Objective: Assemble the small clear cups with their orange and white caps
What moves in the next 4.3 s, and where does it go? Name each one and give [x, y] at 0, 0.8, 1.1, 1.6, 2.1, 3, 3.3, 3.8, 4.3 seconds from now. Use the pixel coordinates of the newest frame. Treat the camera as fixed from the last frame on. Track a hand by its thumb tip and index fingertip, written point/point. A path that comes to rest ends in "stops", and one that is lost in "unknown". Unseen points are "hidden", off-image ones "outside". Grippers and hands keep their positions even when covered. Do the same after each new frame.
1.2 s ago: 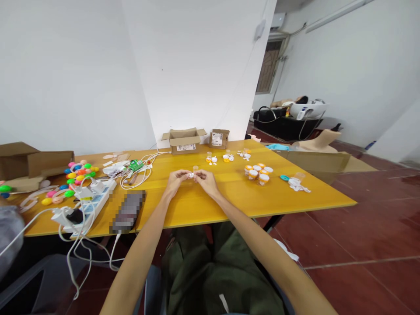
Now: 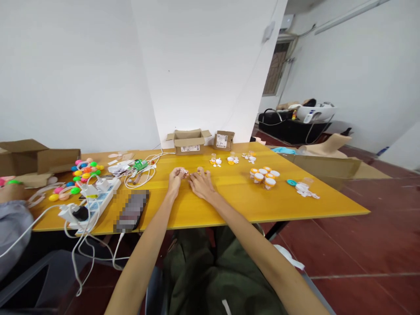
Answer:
small white plastic insert: [182, 171] [190, 173] [192, 173] stops
left hand: [186, 169]/[184, 171] [194, 176]/[190, 175] [195, 177]/[191, 174] [196, 177]/[192, 174] [197, 178]/[195, 172] [197, 177]/[195, 173] [196, 177]/[192, 175] stops
right hand: [188, 181]/[187, 182] [195, 174]/[187, 174] [194, 175]/[190, 174] stops

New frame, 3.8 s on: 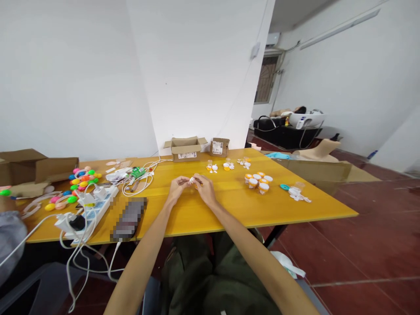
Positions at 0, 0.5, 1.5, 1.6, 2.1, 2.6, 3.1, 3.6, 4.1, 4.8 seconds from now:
small white plastic insert: [192, 179] [192, 180] [192, 179] [192, 179] [192, 179] [192, 180] [192, 180] [189, 178] [194, 178] [208, 180]
right hand: [192, 180]/[189, 180] [192, 181]/[189, 181] [192, 181]/[188, 179] [191, 181]/[188, 180] [191, 181]/[189, 181] [191, 181]/[188, 183] [191, 181]/[188, 181] [193, 180]/[191, 168] [193, 179]/[190, 179] [206, 180]/[205, 181]

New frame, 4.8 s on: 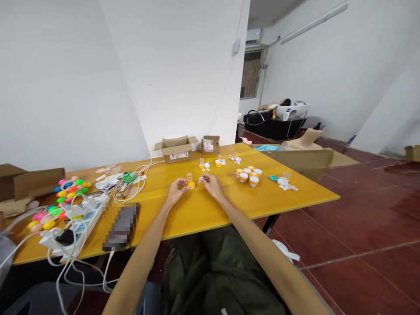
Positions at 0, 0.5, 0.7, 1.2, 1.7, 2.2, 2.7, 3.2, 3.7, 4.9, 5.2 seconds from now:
small white plastic insert: [201, 179] [195, 180] [193, 181] stops
left hand: [190, 188]/[186, 184] [195, 190]/[191, 186] [194, 190]/[191, 187] [195, 191]/[193, 187] stops
right hand: [199, 180]/[198, 181] [194, 182]/[191, 182] [192, 182]/[189, 182] [193, 184]/[188, 184] [192, 184]/[187, 184] [193, 185]/[187, 184] [193, 184]/[187, 185] stops

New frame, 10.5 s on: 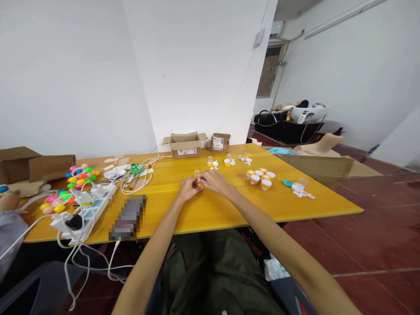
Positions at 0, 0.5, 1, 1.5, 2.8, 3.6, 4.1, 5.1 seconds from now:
small clear cup: [197, 173] [197, 173] [197, 173] [202, 171] [200, 179] stops
right hand: [200, 181]/[199, 184] [199, 181]/[198, 183] [199, 176]/[190, 171] [202, 172]/[198, 170] [202, 182]/[198, 182] [202, 182]/[197, 184] [198, 184]/[201, 181] [196, 183]/[201, 180]

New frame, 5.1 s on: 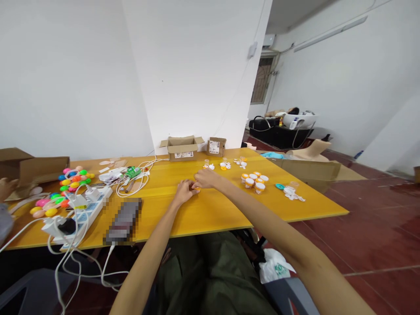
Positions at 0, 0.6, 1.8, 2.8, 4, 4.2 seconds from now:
left hand: [198, 191]/[195, 191] [201, 192]/[194, 192] [200, 189]/[197, 184] [195, 179]/[194, 186] [198, 189]/[194, 182] [197, 191]/[194, 183]
right hand: [193, 187]/[197, 183] [193, 186]/[197, 185] [199, 188]/[195, 185] [195, 185]/[193, 183] [193, 180]/[199, 191] [193, 180]/[201, 193]

